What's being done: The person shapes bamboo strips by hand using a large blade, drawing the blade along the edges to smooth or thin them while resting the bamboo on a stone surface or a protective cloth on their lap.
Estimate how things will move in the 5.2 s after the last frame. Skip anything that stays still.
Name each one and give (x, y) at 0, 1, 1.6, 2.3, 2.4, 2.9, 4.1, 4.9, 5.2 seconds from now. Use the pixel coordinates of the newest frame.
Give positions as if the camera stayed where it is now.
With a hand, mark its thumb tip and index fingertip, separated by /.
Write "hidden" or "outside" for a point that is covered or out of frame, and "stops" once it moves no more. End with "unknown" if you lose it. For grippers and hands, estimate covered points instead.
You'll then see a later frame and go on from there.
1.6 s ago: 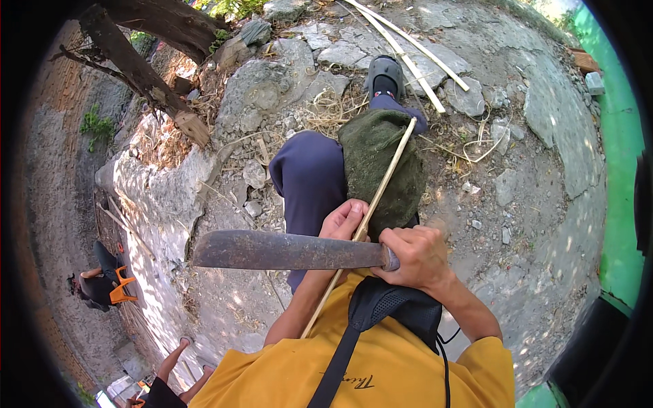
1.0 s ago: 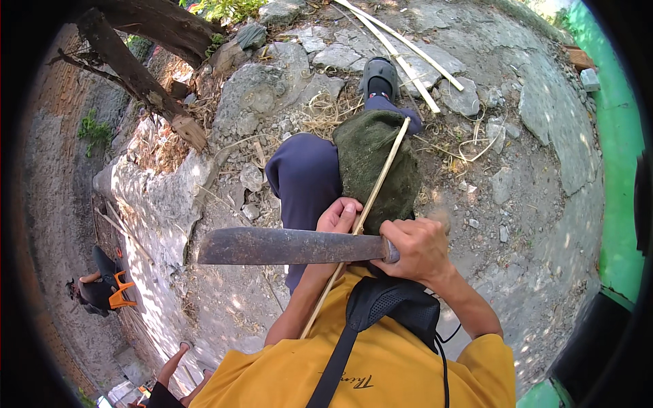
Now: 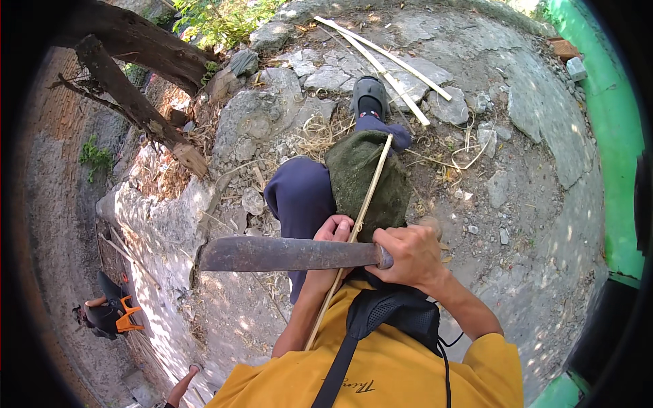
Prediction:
large machete: (308, 255) (309, 236) (323, 188) (322, 199) (322, 209) (319, 205) (339, 165) (326, 196) (334, 182)
left hand: (345, 218)/(350, 222) (346, 222)/(352, 228) (346, 224)/(354, 228) (373, 241)/(370, 238) (373, 238)/(371, 237) (363, 234)/(365, 235) (365, 246)/(353, 246) (371, 239)/(364, 249) (370, 236)/(363, 248)
right hand: (368, 257)/(385, 239) (372, 244)/(387, 227) (382, 222)/(394, 209) (382, 230)/(396, 215) (383, 232)/(397, 216) (378, 230)/(394, 215) (390, 212)/(401, 199) (388, 217)/(400, 205) (394, 212)/(403, 200)

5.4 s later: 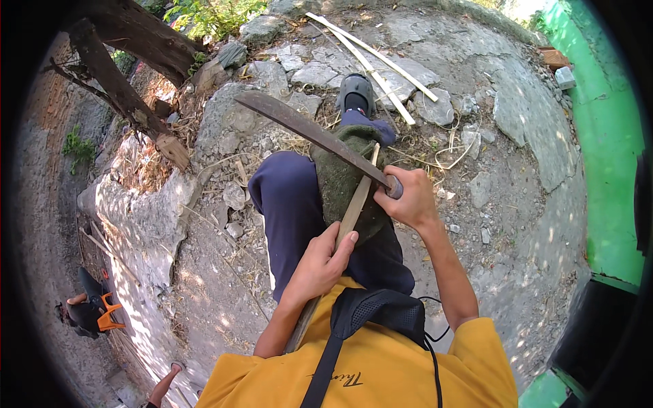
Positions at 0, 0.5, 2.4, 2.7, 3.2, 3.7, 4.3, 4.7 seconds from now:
large machete: (326, 141) (320, 168) (312, 184) (308, 182) (320, 142) (319, 152) (327, 127) (320, 137)
right hand: (376, 196)/(385, 185) (376, 204)/(383, 193) (368, 206)/(377, 194) (366, 211)/(374, 197) (369, 189)/(376, 173) (370, 197)/(376, 182) (369, 181)/(374, 169) (369, 182)/(374, 173)

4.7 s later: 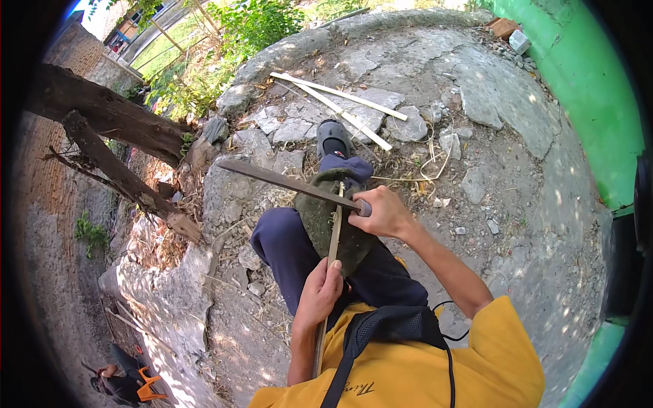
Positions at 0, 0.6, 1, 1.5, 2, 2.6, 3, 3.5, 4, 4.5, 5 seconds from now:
large machete: (302, 188) (305, 173) (302, 186) (307, 191) (298, 236) (300, 240) (300, 250) (299, 251) (294, 238) (301, 220) (294, 243)
left hand: (339, 260)/(343, 273) (340, 258)/(343, 274) (339, 259)/(344, 271) (335, 259)/(343, 273) (329, 260)/(340, 272) (332, 258)/(336, 270) (331, 261)/(333, 265) stops
right hand: (353, 214)/(357, 205) (351, 207)/(353, 195) (353, 215)/(355, 202) (359, 215)/(362, 202) (349, 248)/(359, 231) (353, 254)/(362, 236) (352, 262)/(361, 245) (350, 261)/(361, 245) (346, 256)/(358, 240) (347, 243)/(362, 231) (344, 257)/(357, 242)

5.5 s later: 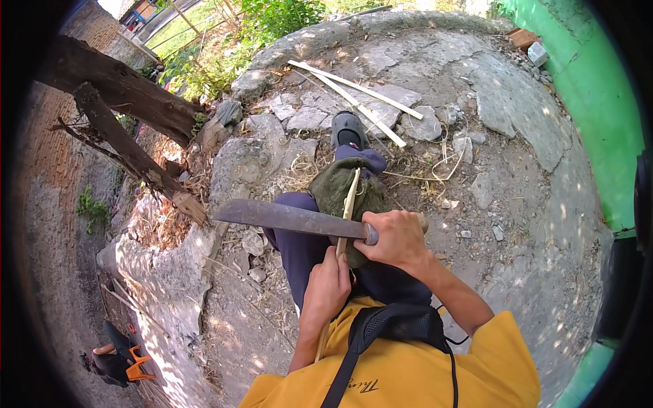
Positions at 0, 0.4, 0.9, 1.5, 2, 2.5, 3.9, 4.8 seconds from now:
large machete: (308, 221) (313, 192) (314, 208) (312, 203) (309, 218) (302, 249) (347, 146) (347, 169)
bamboo strip: (340, 252) (340, 256) (341, 254) (339, 254) (338, 255) (336, 261) (333, 233) (330, 248)
left hand: (344, 254)/(340, 251) (345, 257)/(341, 262) (346, 260)/(340, 265) (343, 258)/(338, 263) (343, 257)/(338, 261) (340, 260)/(338, 258) (337, 206)/(343, 220) (331, 279)/(341, 286)
right hand: (356, 240)/(371, 228) (358, 231)/(371, 218) (366, 229)/(374, 220) (360, 233)/(370, 221) (359, 243)/(371, 230) (355, 262)/(366, 246) (386, 208)/(396, 204) (382, 207)/(392, 200)

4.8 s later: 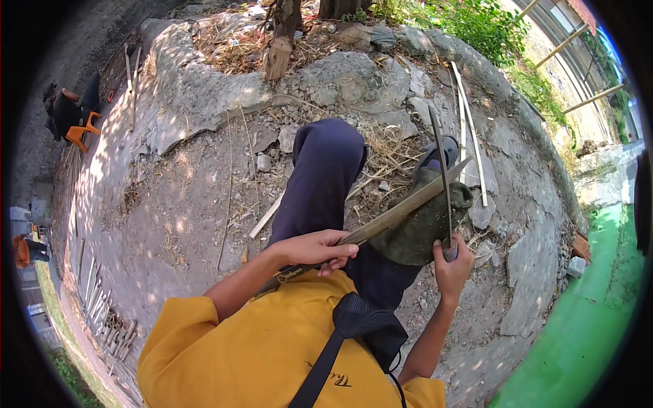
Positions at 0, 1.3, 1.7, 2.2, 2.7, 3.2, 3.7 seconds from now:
large machete: (446, 189) (390, 216) (388, 215) (390, 209) (422, 192) (453, 172) (423, 183)
bamboo strip: (380, 223) (419, 230) (413, 229) (415, 224) (412, 232) stops
left hand: (356, 246)/(351, 258) (407, 245)/(389, 250) (402, 243)/(389, 244) (403, 240)/(390, 240) (403, 245)/(387, 247) (401, 243)/(384, 246) (401, 240)/(385, 243)
right hand: (438, 238)/(446, 241) (415, 254)/(428, 252) (410, 257)/(422, 256) (414, 249)/(426, 251) (431, 244)/(440, 241) (447, 228)/(453, 225) (436, 231)/(445, 230)

